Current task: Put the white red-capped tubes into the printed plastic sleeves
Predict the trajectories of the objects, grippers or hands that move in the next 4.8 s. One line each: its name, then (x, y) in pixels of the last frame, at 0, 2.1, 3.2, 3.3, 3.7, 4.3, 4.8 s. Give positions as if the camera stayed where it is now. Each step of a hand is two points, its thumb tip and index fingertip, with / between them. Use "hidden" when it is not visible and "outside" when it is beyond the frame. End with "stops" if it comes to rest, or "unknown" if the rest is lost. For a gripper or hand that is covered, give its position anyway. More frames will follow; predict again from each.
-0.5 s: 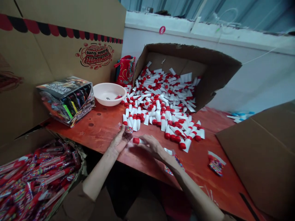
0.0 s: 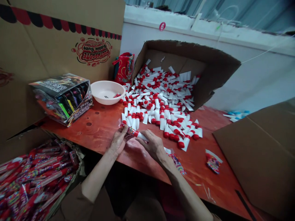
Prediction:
white red-capped tube: hidden hidden (133, 122) (134, 123) (138, 135) (140, 139) (137, 141)
printed plastic sleeve: hidden (177, 159) (120, 132) (121, 133) (125, 134) (125, 133) (128, 133)
left hand: (128, 126)/(128, 126) (103, 164)/(99, 152) (115, 128)/(117, 131) (116, 128)/(118, 131) (121, 128)/(122, 131) (123, 127)/(124, 130) (127, 129)/(129, 130)
right hand: (138, 138)/(139, 136) (184, 161)/(181, 163) (133, 130)/(131, 130) (135, 132)/(133, 133) (146, 141)/(143, 138) (147, 147)/(145, 144) (146, 149)/(143, 146)

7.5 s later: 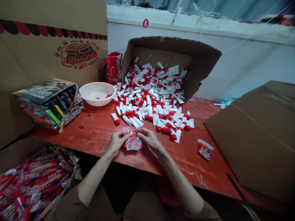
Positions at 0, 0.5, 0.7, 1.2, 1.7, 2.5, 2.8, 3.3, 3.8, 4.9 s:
printed plastic sleeve: hidden (135, 142) (135, 142) (139, 146) (138, 145) (113, 140) (109, 141) (124, 141) (141, 142) (108, 127)
printed plastic sleeve: (129, 142) (120, 148) stops
printed plastic sleeve: hidden (139, 141) (145, 140) (151, 139) (161, 141) (146, 136) (143, 137) (157, 149) hidden (159, 151)
printed plastic sleeve: (135, 142) (140, 142) (146, 141) (152, 140) (162, 143) hidden hidden (159, 152) hidden hidden
left hand: (131, 134)/(128, 137) (121, 132)/(120, 127) (128, 134)/(128, 134) (148, 138)/(149, 134) (144, 131)/(143, 130) (111, 139)/(110, 141) (106, 141)/(105, 142) (120, 139)/(119, 140) (143, 139)/(140, 139) (104, 124)/(105, 126)
right hand: (137, 134)/(137, 134) (143, 132)/(142, 136) (148, 131)/(147, 136) (154, 133)/(150, 134) (161, 130)/(158, 132) (136, 140)/(138, 141) (135, 140)/(136, 140) (159, 144)/(158, 142) (152, 148)/(150, 145) (129, 129)/(128, 126)

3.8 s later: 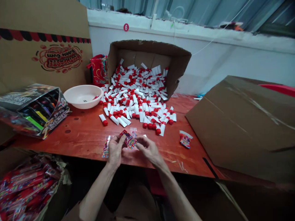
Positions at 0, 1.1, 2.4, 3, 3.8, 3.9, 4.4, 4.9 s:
white red-capped tube: (114, 120) (112, 124) (112, 134) (113, 133) (112, 136) (111, 137) (81, 144) hidden
printed plastic sleeve: (128, 139) (95, 128) (101, 129) (101, 124) (113, 134) (112, 135) (83, 143) hidden
left hand: (127, 135)/(125, 135) (91, 125)/(92, 128) (100, 124)/(101, 128) (102, 124)/(103, 126) (108, 136)/(113, 136) (107, 136)/(112, 136) (72, 145)/(78, 143) (97, 144)/(98, 139)
right hand: (136, 143)/(135, 140) (114, 127)/(114, 124) (119, 137)/(116, 136) (118, 139)/(115, 136) (117, 144)/(120, 143) (115, 144)/(119, 144) (107, 142)/(107, 144) (104, 136)/(105, 139)

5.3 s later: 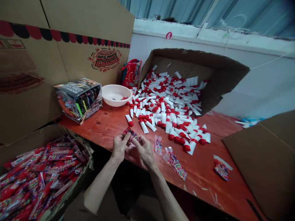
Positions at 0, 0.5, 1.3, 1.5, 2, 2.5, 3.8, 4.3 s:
white red-capped tube: (130, 120) (128, 118) (142, 133) (143, 135) (139, 135) (140, 136) (141, 138) (139, 138)
printed plastic sleeve: (131, 136) (117, 131) (124, 128) (124, 127) (121, 125) (123, 127) stops
left hand: (131, 133)/(131, 137) (115, 123)/(116, 127) (123, 124)/(124, 127) (124, 124)/(125, 127) (127, 126)/(128, 128) (126, 126)/(129, 129) stops
right hand: (133, 139)/(133, 142) (127, 120)/(130, 118) (136, 134)/(138, 131) (137, 136)/(139, 132) (134, 137)/(136, 131) (142, 138)/(140, 141) (144, 141)/(142, 140) (142, 141)/(140, 141)

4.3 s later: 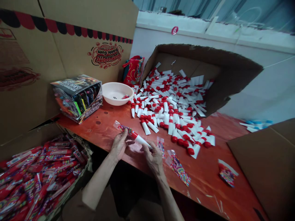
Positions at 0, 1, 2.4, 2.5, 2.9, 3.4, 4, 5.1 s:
printed plastic sleeve: (125, 130) (133, 137) hidden hidden hidden hidden hidden hidden
white red-capped tube: (146, 127) (146, 127) (146, 127) (146, 127) (146, 127) (146, 127) (147, 137) (142, 144)
printed plastic sleeve: (160, 146) (160, 146) (164, 148) (159, 149) (150, 163) (129, 142) (127, 136) (141, 142)
left hand: (128, 129)/(131, 132) (136, 135)/(136, 133) (54, 170)/(51, 161) (78, 174)/(77, 161) (142, 155)/(143, 153) (133, 139)/(133, 140) (127, 130)/(128, 133) (143, 144)/(144, 144)
right hand: (144, 144)/(142, 143) (141, 143)/(136, 148) (160, 144)/(161, 146) (156, 145)/(155, 147) (147, 162)/(146, 152) (136, 139)/(136, 147) (146, 141)/(146, 137) (147, 150)/(145, 158)

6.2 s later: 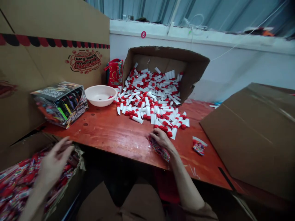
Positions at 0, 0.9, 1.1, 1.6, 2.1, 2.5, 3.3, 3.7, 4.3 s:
white red-capped tube: (137, 119) (137, 119) (137, 119) (136, 135) (138, 131) (135, 134) (137, 126) (137, 125) (139, 135)
printed plastic sleeve: (154, 143) (118, 127) (115, 126) (119, 126) (117, 125) (119, 127) (122, 126) (125, 128) (123, 126)
left hand: (72, 145)/(69, 138) (120, 123)/(121, 128) (115, 121)/(116, 127) (119, 122)/(120, 126) (118, 121)/(118, 125) (118, 121)/(119, 126) (123, 122)/(123, 125) (125, 124)/(125, 127) (123, 123)/(123, 126)
right hand: (150, 134)/(152, 136) (123, 123)/(125, 132) (131, 117)/(135, 118) (136, 137)/(135, 135) (137, 134)/(137, 132) (134, 138)/(134, 136) (136, 127)/(136, 127) (138, 127)/(135, 128) (140, 137)/(140, 135)

